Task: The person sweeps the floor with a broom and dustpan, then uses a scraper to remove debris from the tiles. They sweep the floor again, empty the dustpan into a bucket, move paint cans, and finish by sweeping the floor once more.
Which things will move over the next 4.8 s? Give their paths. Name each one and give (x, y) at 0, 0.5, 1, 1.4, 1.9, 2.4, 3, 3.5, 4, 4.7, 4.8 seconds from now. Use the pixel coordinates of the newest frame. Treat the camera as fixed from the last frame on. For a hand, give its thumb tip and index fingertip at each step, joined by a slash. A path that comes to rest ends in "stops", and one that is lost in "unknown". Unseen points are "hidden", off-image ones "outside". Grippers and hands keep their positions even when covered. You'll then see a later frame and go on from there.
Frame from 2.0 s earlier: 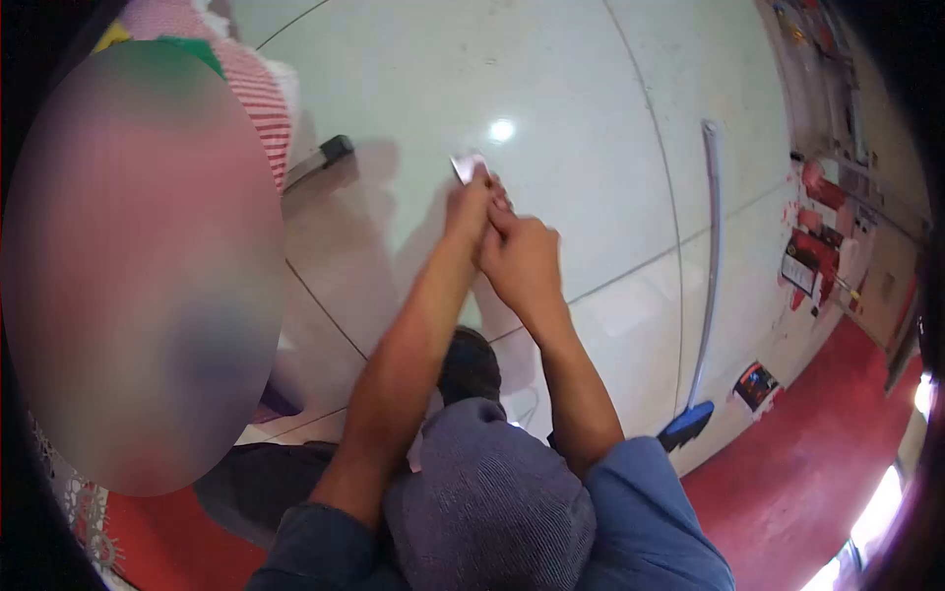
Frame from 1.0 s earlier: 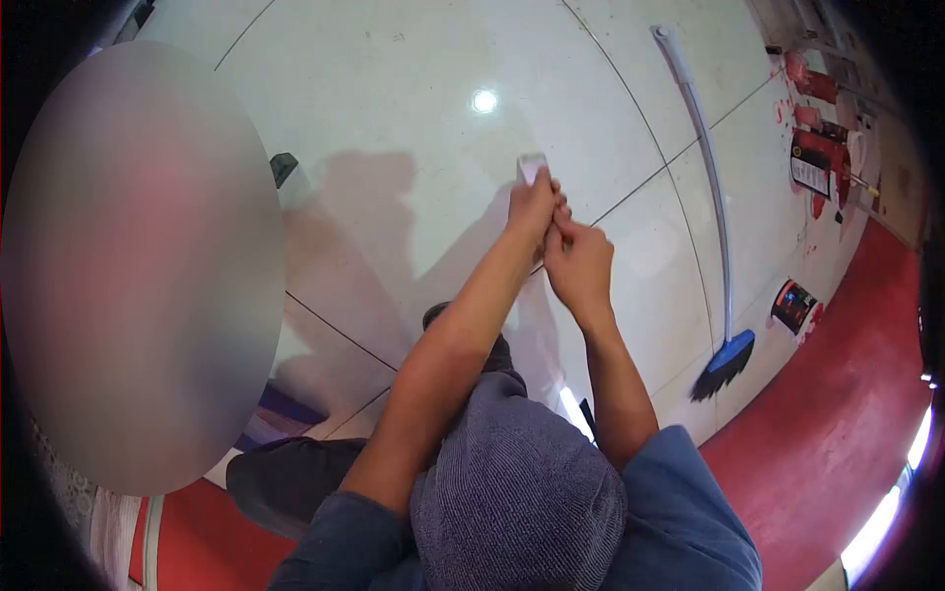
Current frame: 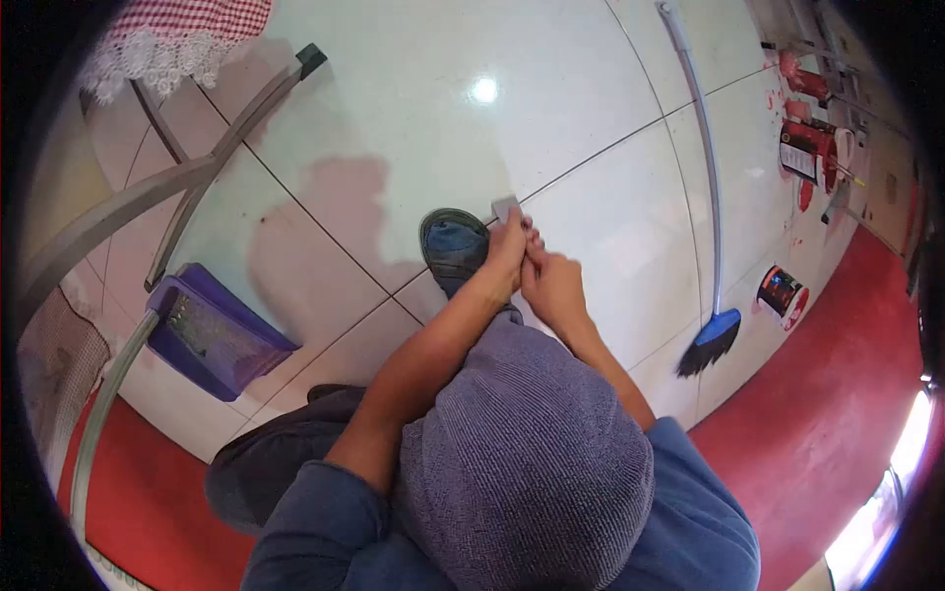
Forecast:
metal paint scraper: (509, 219) (505, 185) (433, 181) (375, 159) (370, 187) (327, 192) (294, 215) (304, 274) (253, 247) (266, 248) (252, 241)
left hand: (516, 200)/(532, 221) (514, 174)/(532, 196) (432, 158)/(450, 173) (389, 148)/(409, 160) (368, 171)/(390, 182) (331, 172)/(351, 183) (302, 197)/(322, 200) (225, 309)/(222, 306) (244, 286)/(249, 293) (271, 230)/(281, 224) (253, 226)/(259, 217)
right hand: (529, 256)/(525, 244) (524, 228)/(524, 222) (441, 206)/(448, 201) (395, 194)/(400, 191) (384, 221)/(387, 216) (347, 223)/(353, 220) (312, 243)/(315, 241) (326, 286)/(314, 278) (272, 257)/(269, 249) (273, 271)/(279, 262) (265, 260)/(271, 252)

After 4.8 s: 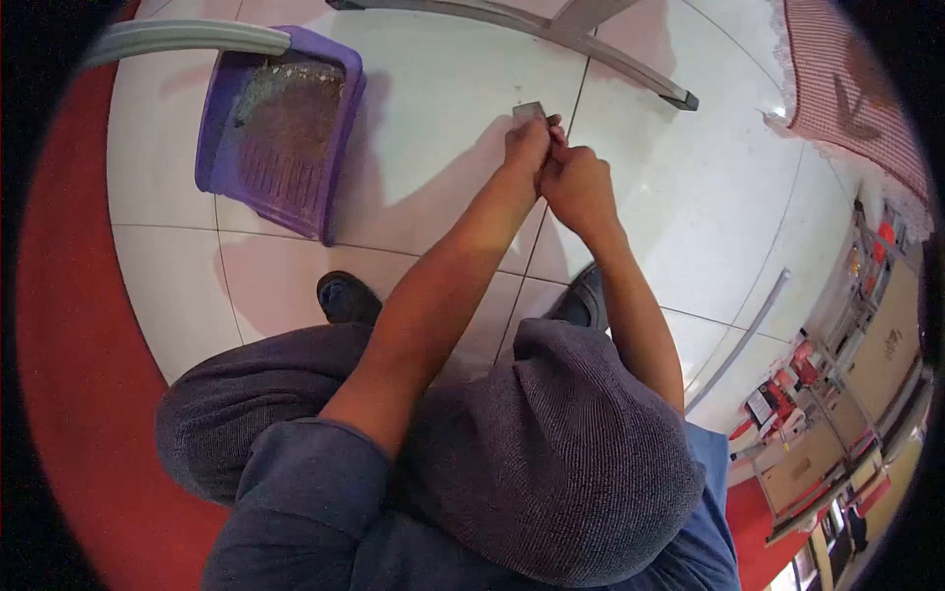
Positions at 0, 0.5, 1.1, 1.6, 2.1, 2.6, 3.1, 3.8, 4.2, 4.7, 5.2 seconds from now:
metal paint scraper: (534, 124) (528, 127) (484, 102) (420, 55) (445, 39) (516, 95) (545, 80) (606, 106) (622, 168) (648, 201) (666, 182)
left hand: (535, 112)/(557, 119) (530, 117)/(551, 127) (491, 92)/(506, 97) (417, 47)/(435, 49) (451, 32)/(469, 37) (522, 86)/(540, 97) (552, 71)/(566, 86) (617, 108)/(624, 126) (623, 167)/(631, 182) (658, 190)/(663, 207) (666, 179)/(668, 198)
right hand: (553, 159)/(550, 157) (543, 163)/(537, 159) (494, 129)/(492, 128) (412, 67)/(425, 70) (462, 60)/(466, 63) (524, 125)/(526, 128) (555, 117)/(558, 117) (622, 146)/(619, 150) (642, 209)/(639, 207) (664, 238)/(657, 234) (684, 228)/(676, 219)

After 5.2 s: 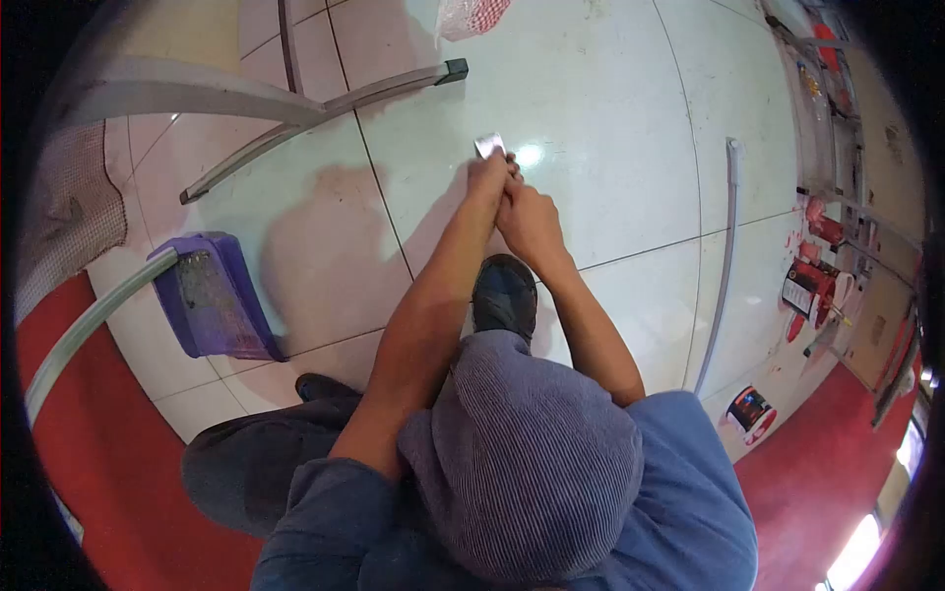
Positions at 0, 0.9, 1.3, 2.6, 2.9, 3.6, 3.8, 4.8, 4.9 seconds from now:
metal paint scraper: (493, 154) (548, 164) (618, 160) (405, 163) hidden hidden hidden hidden hidden
purple long-handled dustpan: (211, 295) (211, 295) (211, 295) (211, 295) (211, 295) (195, 351) (212, 379) (296, 406) (293, 415)
left hand: (498, 149)/(512, 165) (537, 211)/(528, 242) (538, 315)/(541, 310) (122, 374)/(122, 412) unknown
right hand: (506, 194)/(502, 188) (564, 180)/(554, 171) (629, 184)/(624, 172) (445, 216)/(437, 182) unknown

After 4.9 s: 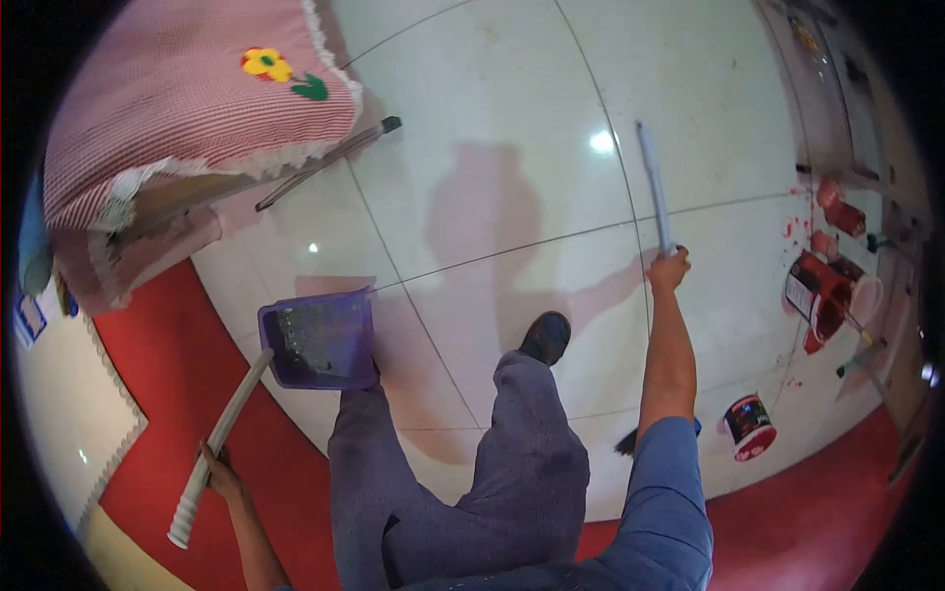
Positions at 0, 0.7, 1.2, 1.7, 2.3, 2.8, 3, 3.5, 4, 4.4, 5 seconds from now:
purple long-handled dustpan: (317, 340) (300, 333) (284, 322) (286, 385) (301, 397) (292, 377) (296, 379) (298, 384) (295, 387) (293, 390) (339, 369)
blue broom with black bristles: (667, 263) (616, 442) outside (280, 575) (278, 494) (291, 507) (258, 528) (272, 547) (273, 481) (258, 502) (343, 547)
left hand: (202, 444)/(204, 441) (175, 460)/(179, 457) (164, 441)/(167, 440) (203, 489)/(206, 487) (210, 477)/(215, 477) (208, 480)/(213, 477) (208, 477)/(213, 474) (210, 474)/(214, 471) (209, 477)/(214, 473) (210, 480)/(212, 478) (213, 485)/(217, 479)
right hand: (654, 257)/(682, 245) (638, 395)/(626, 395) outside outside (388, 531)/(388, 511) (385, 533)/(384, 516) (359, 562)/(357, 548) (381, 588)/(372, 571) (372, 498)/(355, 473) (357, 514)/(340, 487) (458, 543)/(442, 513)

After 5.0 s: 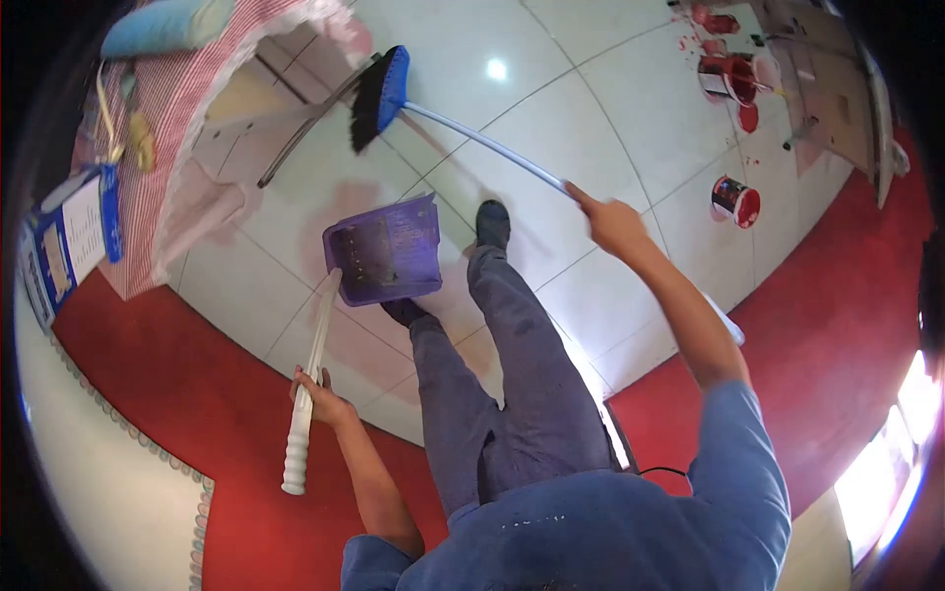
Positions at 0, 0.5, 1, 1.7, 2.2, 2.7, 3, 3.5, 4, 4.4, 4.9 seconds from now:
purple long-handled dustpan: (382, 253) (386, 233) (370, 252) (355, 231) (329, 289) (341, 320) (328, 332) (301, 341) (277, 345) (265, 354) (251, 394)
blue broom with black bristles: (534, 168) (591, 184) (625, 235) (638, 196) (500, 294) (454, 429) (499, 353) (392, 417) (370, 406) (379, 340) (310, 395)
left hand: (296, 373)/(298, 375) (297, 352)/(298, 356) (298, 347)/(299, 350) (300, 298)/(299, 304) (298, 321)/(299, 323) (322, 345)/(313, 346) (313, 353)/(309, 356) (293, 355)/(290, 357) (268, 360)/(266, 362) (268, 380)/(267, 382) (273, 428)/(272, 430)
right hand: (598, 216)/(572, 186) (655, 262)/(642, 230) (676, 319)/(671, 288) (637, 220)/(651, 194) (495, 319)/(510, 298) (481, 470)/(485, 443) (500, 380)/(514, 356) (436, 479)/(436, 456) (388, 440)/(391, 414) (398, 369)/(393, 343) (368, 455)/(352, 433)

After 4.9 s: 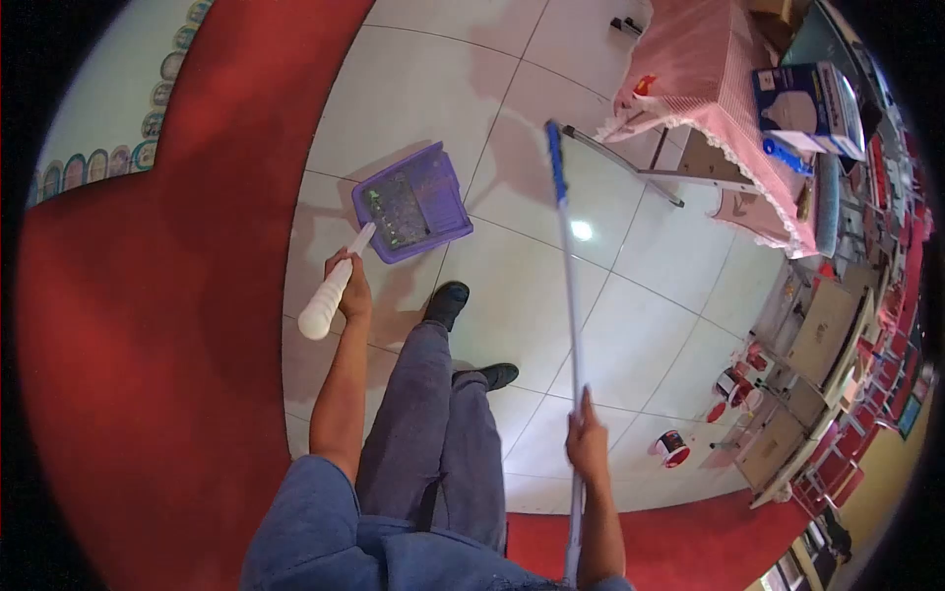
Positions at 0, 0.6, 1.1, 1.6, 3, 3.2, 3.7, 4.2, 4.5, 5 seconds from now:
purple long-handled dustpan: (411, 202) (343, 191) (321, 169) (302, 157) (281, 243) (273, 265) (288, 295) (308, 307) (313, 323) (340, 355)
blue broom with black bristles: (574, 318) (595, 200) (513, 74) (437, 102) (459, 58) (439, 147) (378, 100) (380, 99) (468, 158) (349, 170)
left hand: (356, 255)/(348, 254) (287, 284)/(282, 287) (278, 282)/(272, 287) (266, 255)/(263, 261) (280, 329)/(278, 334) (278, 341)/(275, 346) (302, 372)/(299, 378) (326, 388)/(326, 394) (343, 409)/(344, 416) (382, 443)/(381, 450)
right hand: (574, 419)/(590, 388) (588, 204)/(595, 201) (537, 108)/(543, 90) (485, 138)/(474, 113) (469, 76)/(475, 70) (491, 190)/(482, 162) (413, 111)/(393, 97) (429, 96)/(401, 88) (570, 155)/(530, 138) (414, 141)/(388, 142)

